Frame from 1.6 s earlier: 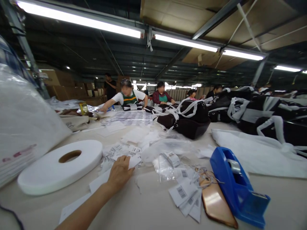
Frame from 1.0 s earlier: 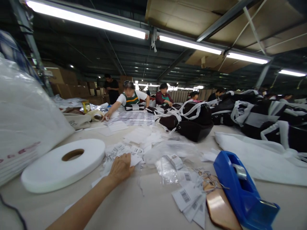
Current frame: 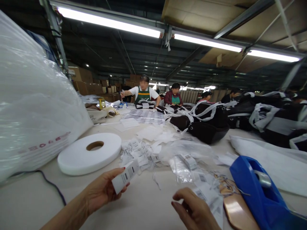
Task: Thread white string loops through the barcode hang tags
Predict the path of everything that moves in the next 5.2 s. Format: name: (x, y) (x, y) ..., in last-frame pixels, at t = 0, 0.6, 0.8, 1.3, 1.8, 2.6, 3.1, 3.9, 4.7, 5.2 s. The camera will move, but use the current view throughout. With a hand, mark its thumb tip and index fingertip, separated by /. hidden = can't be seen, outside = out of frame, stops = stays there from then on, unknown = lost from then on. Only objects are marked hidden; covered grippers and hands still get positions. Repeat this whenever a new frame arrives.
white hang tag with string loop: (125, 177) (104, 197) (100, 201) (92, 209) (95, 219) (97, 226) (115, 228) (127, 222) outside outside
left hand: (125, 170)/(126, 173) (103, 187)/(105, 187) (98, 191)/(101, 190) (92, 199)/(94, 197) (96, 206)/(97, 206) (102, 211)/(107, 209) (111, 216)/(120, 224) (127, 204)/(136, 186) (131, 225)/(139, 206) (129, 227)/(146, 213)
right hand: (171, 197)/(169, 199) (144, 176)/(138, 170) (143, 182)/(131, 178) (135, 182)/(130, 186) (140, 189)/(133, 184) (148, 170)/(142, 169) (144, 165)/(137, 163) (137, 168)/(128, 166) (154, 174)/(147, 171) (150, 182)/(141, 178)

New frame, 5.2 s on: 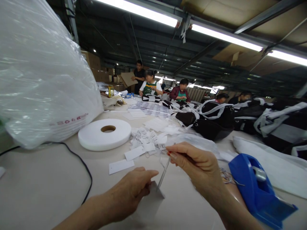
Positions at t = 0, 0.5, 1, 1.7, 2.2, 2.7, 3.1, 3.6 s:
white hang tag with string loop: (152, 201) (163, 215) (160, 209) (155, 207) (152, 207) (139, 198) (157, 204) (158, 207)
left hand: (147, 189)/(159, 183) (153, 215)/(166, 185) (172, 194)/(179, 204) (163, 208)/(167, 201) (160, 208)/(169, 198) (135, 199)/(146, 190) (149, 218)/(161, 211) (149, 211)/(159, 217)
right hand: (172, 155)/(166, 151) (169, 158)/(162, 154) (173, 155)/(167, 149) (178, 147)/(176, 142) (182, 146)/(180, 142) (176, 151)/(175, 150) (164, 151)/(162, 151) (163, 151)/(159, 147)

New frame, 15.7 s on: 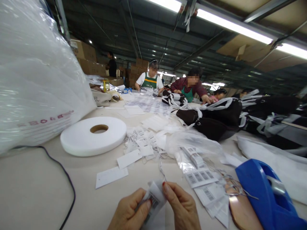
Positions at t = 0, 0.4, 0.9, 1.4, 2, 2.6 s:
strip of barcode stickers: (151, 203) (123, 209) (104, 215) stops
single barcode sticker: hidden outside outside outside outside (147, 228)
left hand: (151, 198)/(148, 211) (123, 195)/(127, 186) outside unknown
right hand: (165, 186)/(159, 191) outside/(169, 209) outside/(169, 222) outside/(167, 222) outside/(166, 225) (161, 210)/(159, 212)

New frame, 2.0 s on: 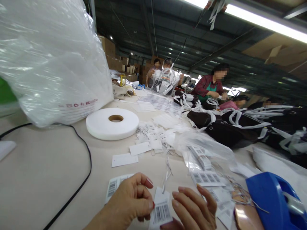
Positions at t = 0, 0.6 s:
single barcode sticker: (161, 213) (156, 205)
left hand: (155, 205)/(150, 189) (145, 199)/(149, 185)
right hand: (167, 219)/(173, 206) (170, 194)/(167, 196)

